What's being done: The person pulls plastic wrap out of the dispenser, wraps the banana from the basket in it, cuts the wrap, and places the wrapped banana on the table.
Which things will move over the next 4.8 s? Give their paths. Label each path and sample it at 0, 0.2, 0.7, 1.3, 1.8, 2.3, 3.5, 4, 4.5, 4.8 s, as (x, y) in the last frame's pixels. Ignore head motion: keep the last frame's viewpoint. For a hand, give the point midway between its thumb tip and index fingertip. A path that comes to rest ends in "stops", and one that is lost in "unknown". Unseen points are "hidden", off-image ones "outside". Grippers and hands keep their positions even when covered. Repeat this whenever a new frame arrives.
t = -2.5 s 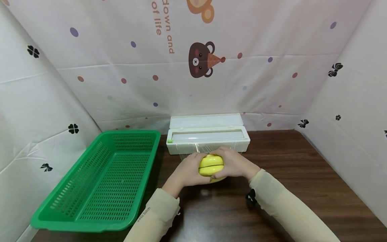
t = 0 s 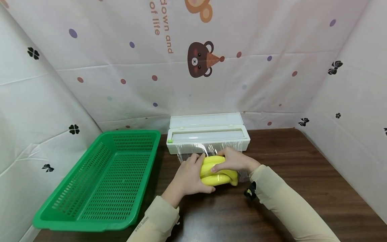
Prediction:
right hand: (216, 170) (216, 171) (217, 171) (216, 170) (212, 165) (212, 165) (217, 166) (216, 165) stops

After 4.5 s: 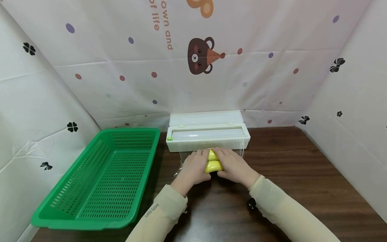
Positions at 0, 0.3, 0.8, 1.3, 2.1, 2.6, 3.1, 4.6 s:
bunch of yellow bananas: (213, 163) (213, 163) (213, 164) (213, 165) (213, 167) (213, 169) (213, 172) (213, 177)
sheet of clear plastic wrap: (212, 147) (212, 147) (212, 147) (211, 148) (212, 150) (212, 152) (212, 153) (212, 156)
left hand: (209, 164) (209, 164) (209, 166) (209, 168) (209, 172) (210, 173) (210, 175) (210, 179)
right hand: (216, 161) (217, 161) (217, 161) (216, 163) (217, 166) (218, 172) (218, 174) (218, 178)

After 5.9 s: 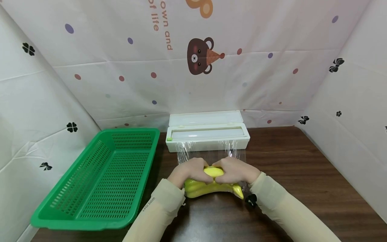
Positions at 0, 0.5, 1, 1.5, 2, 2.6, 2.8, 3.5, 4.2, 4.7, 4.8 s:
left hand: (209, 182) (210, 181) (211, 177) (211, 174) (210, 173) (210, 173) (210, 173) (213, 170) (212, 162) (207, 156) (207, 155)
right hand: (219, 180) (216, 178) (216, 173) (216, 174) (216, 173) (214, 172) (214, 172) (211, 170) (214, 160) (220, 153) (221, 153)

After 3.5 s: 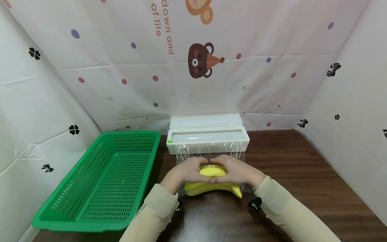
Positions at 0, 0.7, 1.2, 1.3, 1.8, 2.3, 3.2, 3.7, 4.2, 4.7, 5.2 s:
left hand: (213, 172) (213, 163) (208, 157) (207, 157) (204, 155) (200, 152) (191, 149) (188, 148) (185, 145) (182, 147) (177, 147)
right hand: (212, 171) (215, 162) (220, 155) (221, 154) (226, 152) (231, 150) (239, 145) (243, 143) (245, 143) stops

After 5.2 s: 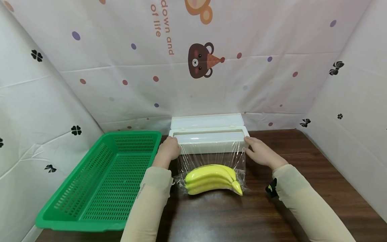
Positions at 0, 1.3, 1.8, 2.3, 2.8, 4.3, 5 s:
left hand: (177, 148) (171, 142) (170, 142) (171, 143) (173, 141) (178, 142) (180, 141)

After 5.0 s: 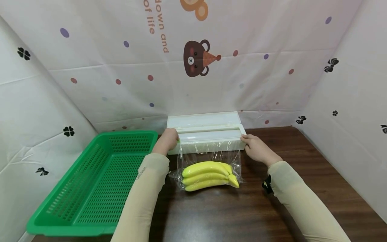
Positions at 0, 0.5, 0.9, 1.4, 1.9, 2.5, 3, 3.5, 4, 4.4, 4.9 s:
small green cutter slider: (178, 141) (181, 141) (182, 141) (182, 141) (183, 141) (183, 141) (185, 141) (186, 141) (187, 141) stops
left hand: (176, 141) (179, 141) (179, 142) (181, 141) (181, 141) (183, 141) stops

